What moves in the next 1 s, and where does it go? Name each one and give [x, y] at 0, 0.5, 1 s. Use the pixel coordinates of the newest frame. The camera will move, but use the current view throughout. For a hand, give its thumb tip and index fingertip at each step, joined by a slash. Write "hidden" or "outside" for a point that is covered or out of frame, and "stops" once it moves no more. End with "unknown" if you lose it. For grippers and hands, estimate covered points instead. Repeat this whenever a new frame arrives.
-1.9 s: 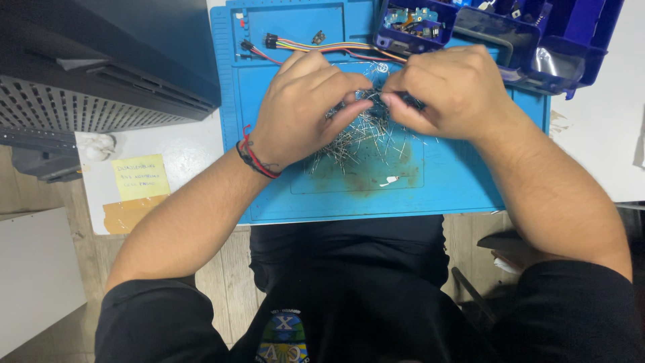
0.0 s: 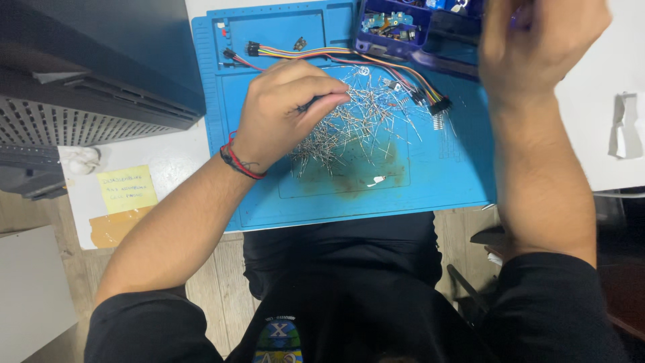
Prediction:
left hand: [348, 95]/[344, 94] [345, 97]/[347, 86] [346, 99]/[350, 76]

